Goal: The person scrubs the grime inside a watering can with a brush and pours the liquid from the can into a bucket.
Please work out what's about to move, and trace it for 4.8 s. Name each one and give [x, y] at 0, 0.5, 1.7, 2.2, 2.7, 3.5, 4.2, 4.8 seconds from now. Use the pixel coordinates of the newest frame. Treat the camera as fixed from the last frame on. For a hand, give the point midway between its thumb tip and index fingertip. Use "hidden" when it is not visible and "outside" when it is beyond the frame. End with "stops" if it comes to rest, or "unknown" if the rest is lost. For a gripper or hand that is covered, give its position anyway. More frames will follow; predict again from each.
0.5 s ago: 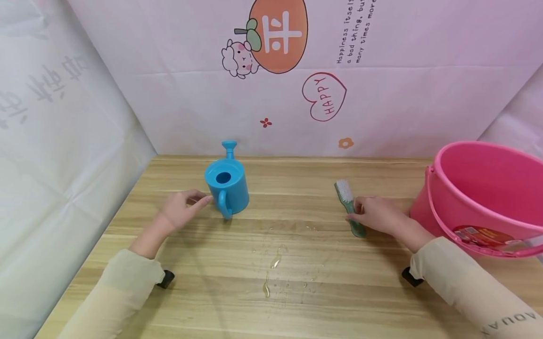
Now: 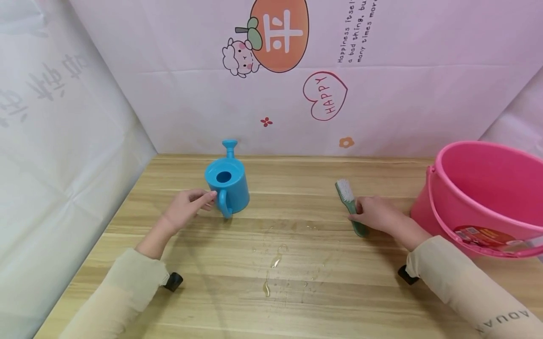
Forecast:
green scrub brush with white bristles: [350, 206] [351, 206] [356, 202] [354, 196] [352, 190] [330, 176] [297, 168] [267, 164]
right hand: [359, 217] [360, 215] [368, 212] [366, 206] [364, 198] [343, 184] [311, 172] [282, 168]

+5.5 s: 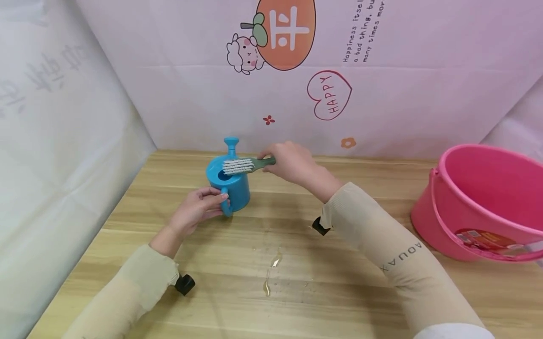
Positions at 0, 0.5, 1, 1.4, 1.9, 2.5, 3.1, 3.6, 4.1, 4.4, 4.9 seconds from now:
blue watering can: [228, 183] [229, 183] [230, 183] [231, 184] [237, 186] [244, 190] [255, 196] stops
left hand: [231, 196] [231, 196] [231, 197] [231, 198] [234, 202] [239, 206] [248, 211] stops
right hand: [266, 166] [261, 164] [258, 156] [258, 137] [258, 130] [259, 126] [253, 131] [245, 135] [254, 141] [256, 145] [250, 148]

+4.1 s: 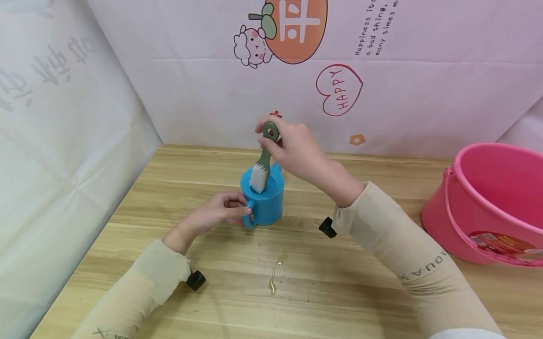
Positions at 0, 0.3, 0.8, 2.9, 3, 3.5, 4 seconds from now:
green scrub brush with white bristles: [264, 158] [263, 159] [260, 161] [256, 186] stops
right hand: [263, 138] [264, 142] [258, 145] [255, 177] [254, 176] [254, 176] [257, 182]

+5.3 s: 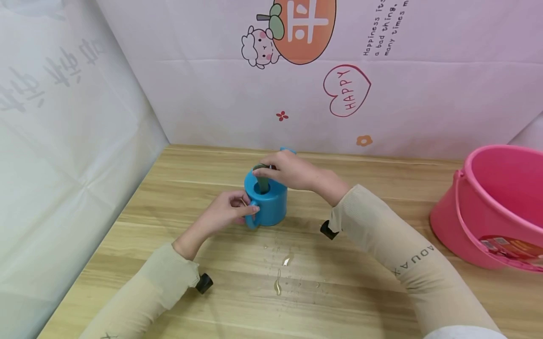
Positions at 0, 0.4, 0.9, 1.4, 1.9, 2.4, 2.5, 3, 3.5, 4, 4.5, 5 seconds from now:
right hand: [264, 179] [266, 177] [266, 171] [269, 167] [265, 164] [264, 163] [263, 166] stops

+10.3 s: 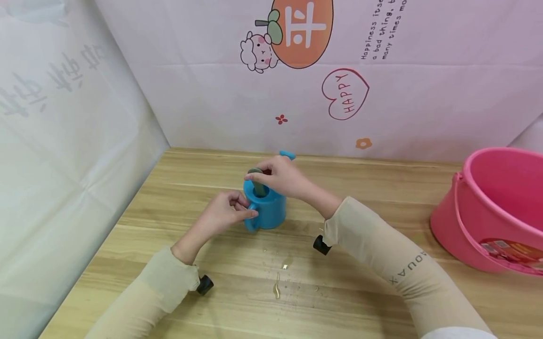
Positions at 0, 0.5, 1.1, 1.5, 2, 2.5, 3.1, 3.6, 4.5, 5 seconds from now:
right hand: [263, 179] [261, 180] [253, 175] [255, 178] [256, 174] stops

